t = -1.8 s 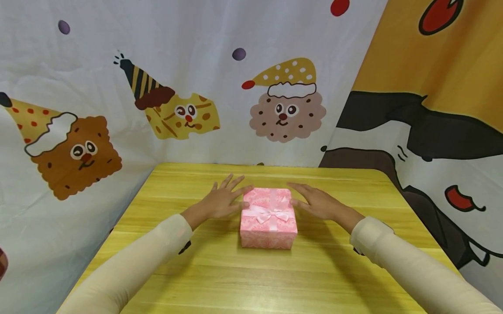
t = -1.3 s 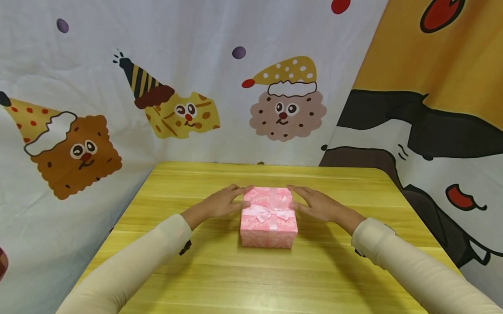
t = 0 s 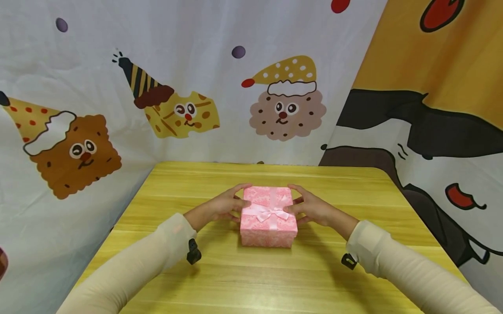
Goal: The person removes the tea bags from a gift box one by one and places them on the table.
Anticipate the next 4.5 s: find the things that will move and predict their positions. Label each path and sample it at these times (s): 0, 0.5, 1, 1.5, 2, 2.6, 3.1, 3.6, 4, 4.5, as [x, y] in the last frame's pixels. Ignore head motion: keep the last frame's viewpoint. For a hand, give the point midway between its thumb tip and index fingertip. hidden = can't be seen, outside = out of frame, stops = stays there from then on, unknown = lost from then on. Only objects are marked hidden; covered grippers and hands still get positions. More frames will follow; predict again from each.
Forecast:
pink gift box lid with bow: [269, 210] [269, 209] [269, 207] [270, 203] [267, 193] [255, 193] [239, 193] [226, 191] [214, 191] [202, 191]
left hand: [252, 193] [253, 192] [253, 190] [253, 186] [252, 175] [240, 175] [223, 175] [209, 174] [198, 174] [185, 173]
right hand: [287, 196] [288, 195] [289, 194] [289, 189] [288, 179] [276, 178] [261, 178] [247, 177] [236, 176] [226, 178]

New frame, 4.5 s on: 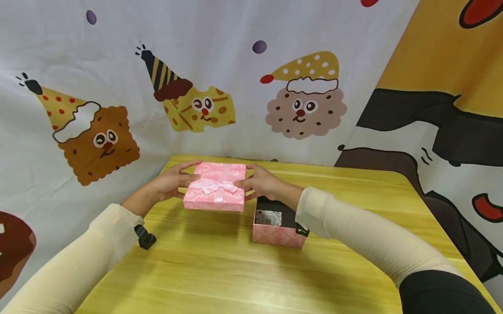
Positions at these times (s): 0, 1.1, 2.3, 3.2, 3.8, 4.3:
pink gift box lid with bow: [217, 186] [214, 194] [213, 204] [214, 205] [218, 206] [218, 206]
left hand: [201, 168] [197, 182] [200, 195] [201, 195] [199, 188] [202, 183]
right hand: [241, 174] [233, 190] [226, 194] [228, 194] [229, 192] [232, 187]

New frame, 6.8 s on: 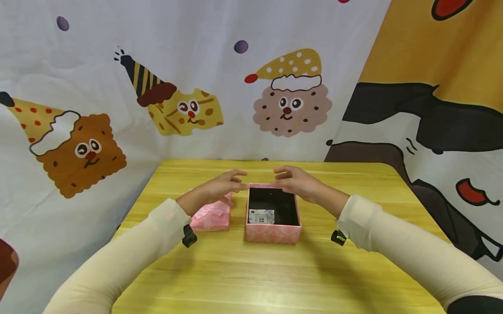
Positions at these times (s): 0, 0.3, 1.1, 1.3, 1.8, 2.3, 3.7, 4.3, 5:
white and black tea bag: [261, 218] [261, 218] [261, 218] [261, 218] [261, 218] [261, 218] [260, 215] [263, 211] [270, 203]
left hand: [249, 180] [254, 185] [256, 197] stops
right hand: [275, 179] [278, 181] [278, 189] [275, 192] [265, 197] [262, 204] [259, 215] [262, 207] [268, 195]

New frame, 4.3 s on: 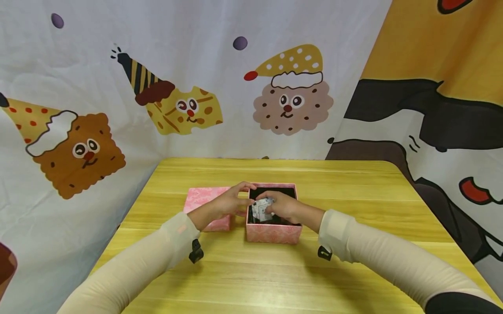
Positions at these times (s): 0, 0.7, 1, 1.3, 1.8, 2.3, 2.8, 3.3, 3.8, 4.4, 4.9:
white and black tea bag: [263, 210] [270, 203] [278, 199] [285, 191] [297, 185] [311, 181] [315, 187] [313, 192] stops
right hand: [262, 207] [268, 195] [274, 190] [283, 182] [298, 176] [314, 171] [320, 179] [318, 185] [321, 187] [321, 177] [308, 178]

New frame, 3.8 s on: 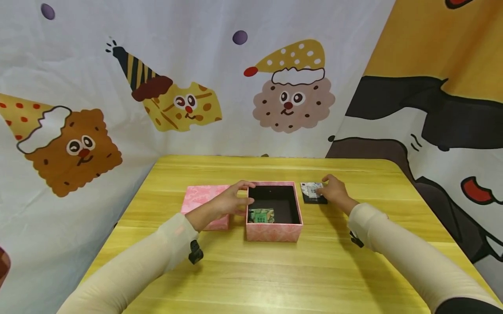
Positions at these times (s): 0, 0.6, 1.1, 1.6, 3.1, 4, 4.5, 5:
right hand: [322, 186] [321, 176] [308, 177] [298, 180] [272, 187] [261, 204] [264, 201] [257, 213]

